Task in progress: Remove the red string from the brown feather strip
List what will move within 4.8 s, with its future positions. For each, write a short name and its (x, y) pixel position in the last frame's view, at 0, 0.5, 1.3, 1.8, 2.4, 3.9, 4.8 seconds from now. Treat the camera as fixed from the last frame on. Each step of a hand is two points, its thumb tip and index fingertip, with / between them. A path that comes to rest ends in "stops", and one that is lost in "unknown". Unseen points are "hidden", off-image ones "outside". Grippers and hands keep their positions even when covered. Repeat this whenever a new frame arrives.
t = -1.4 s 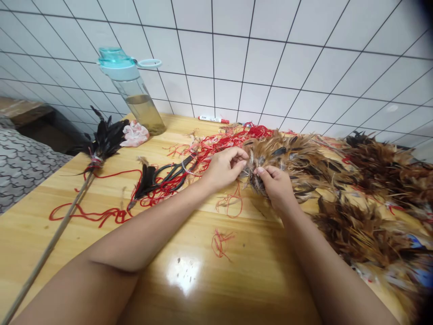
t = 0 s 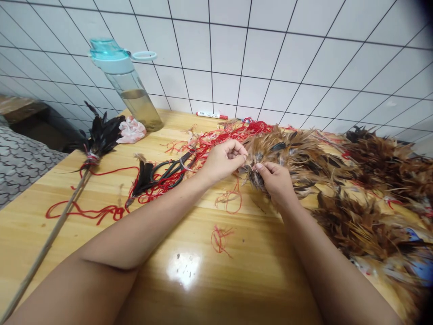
left hand: (246, 158)/(245, 156) (248, 161)/(248, 157) (255, 163)/(247, 166) (251, 164)/(247, 166) (241, 171)/(240, 173) (256, 163)/(250, 164) (257, 167)/(253, 169)
right hand: (255, 164)/(253, 172) (246, 169)/(250, 176) (249, 168)/(255, 177) (254, 164)/(260, 173) (259, 160)/(258, 165) (250, 165)/(256, 175) (253, 170)/(253, 177)

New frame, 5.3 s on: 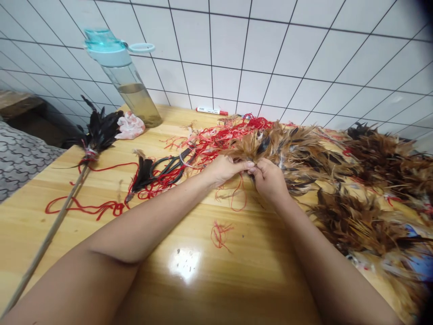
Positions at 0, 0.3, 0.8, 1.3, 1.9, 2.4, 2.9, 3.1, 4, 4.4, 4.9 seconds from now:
left hand: (256, 164)/(254, 158) (254, 164)/(254, 158) (256, 171)/(257, 170) (253, 180)/(254, 182) (251, 161)/(251, 165) (251, 162)/(252, 167) (247, 153)/(249, 146) (244, 153)/(246, 154) (251, 161)/(252, 162) (243, 156)/(250, 154) (240, 151)/(247, 151)
right hand: (252, 167)/(251, 176) (249, 168)/(252, 177) (262, 157)/(262, 164) (260, 158)/(258, 164) (259, 160)/(261, 169) (252, 165)/(254, 174) (255, 163)/(257, 171) (257, 160)/(259, 168) (257, 163)/(256, 172) (253, 164)/(252, 173) (253, 165)/(252, 173)

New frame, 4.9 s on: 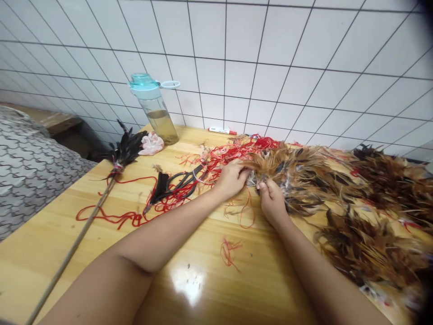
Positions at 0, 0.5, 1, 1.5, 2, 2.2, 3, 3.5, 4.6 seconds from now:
left hand: (248, 170)/(255, 170) (202, 139)/(203, 141) (202, 153)/(201, 157) (204, 155)/(202, 160) (207, 154)/(205, 158) (202, 151)/(203, 155) (204, 147)/(204, 151) (204, 145)/(205, 149) (196, 150)/(189, 154)
right hand: (261, 183)/(260, 190) (260, 182)/(261, 192) (254, 187)/(258, 198) (254, 188)/(257, 199) (253, 188)/(257, 199) (252, 188)/(257, 200) (251, 189)/(255, 200) (251, 189)/(256, 200) (255, 185)/(257, 196)

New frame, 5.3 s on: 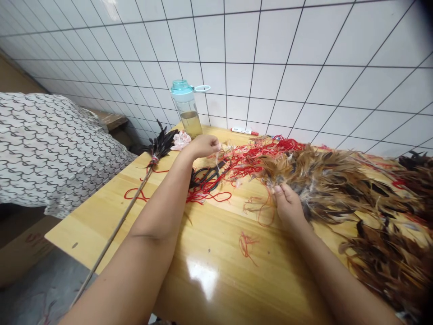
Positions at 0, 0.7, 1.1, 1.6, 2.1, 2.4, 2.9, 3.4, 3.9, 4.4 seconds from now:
brown feather strip: (303, 175) (304, 175) (305, 174) (303, 171) (314, 175) (316, 175) (305, 178) (310, 176) (318, 174) (309, 179)
pale pink string: (217, 161) (255, 172) (273, 189) (273, 179) (280, 183) (282, 188) (268, 191) (282, 189) (289, 183) (272, 178)
left hand: (220, 150)/(216, 151) (255, 167)/(253, 169) (274, 183)/(271, 189) (265, 171)/(267, 178) (270, 182)/(265, 188) (276, 191)/(272, 196) (274, 181)/(271, 187) (274, 184)/(274, 181) (287, 185)/(283, 189) unknown

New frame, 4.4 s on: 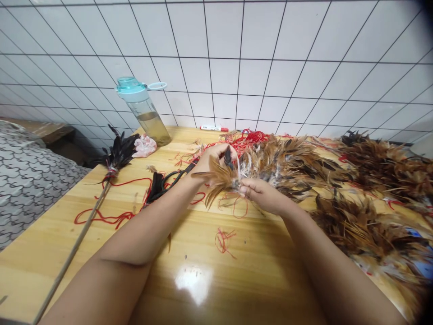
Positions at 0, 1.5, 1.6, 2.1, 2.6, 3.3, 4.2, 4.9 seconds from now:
brown feather strip: (269, 165) (280, 161) (280, 161) (281, 159) (275, 158) stops
pale pink string: (239, 170) (234, 159) (232, 161) (242, 168) (253, 176) (247, 175) (250, 168) (250, 177)
right hand: (238, 188)/(247, 195) (265, 163)/(271, 168) (264, 164)/(271, 167) (267, 157)/(272, 165) (253, 169)/(258, 181) (249, 170)/(248, 183) (259, 164)/(263, 173) (252, 171)/(255, 182)

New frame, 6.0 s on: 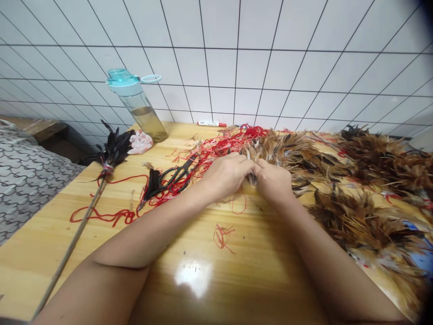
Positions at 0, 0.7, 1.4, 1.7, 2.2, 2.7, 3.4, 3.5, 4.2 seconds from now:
pale pink string: (253, 172) (254, 168) (255, 163) (252, 165) (250, 168) (255, 168) (255, 164) (256, 165) (257, 160)
right hand: (257, 171)/(254, 173) (256, 162)/(259, 174) (249, 169)/(256, 168) (247, 173)/(252, 170) (248, 170)/(250, 171) (244, 174)/(249, 169) (245, 169)/(251, 174) stops

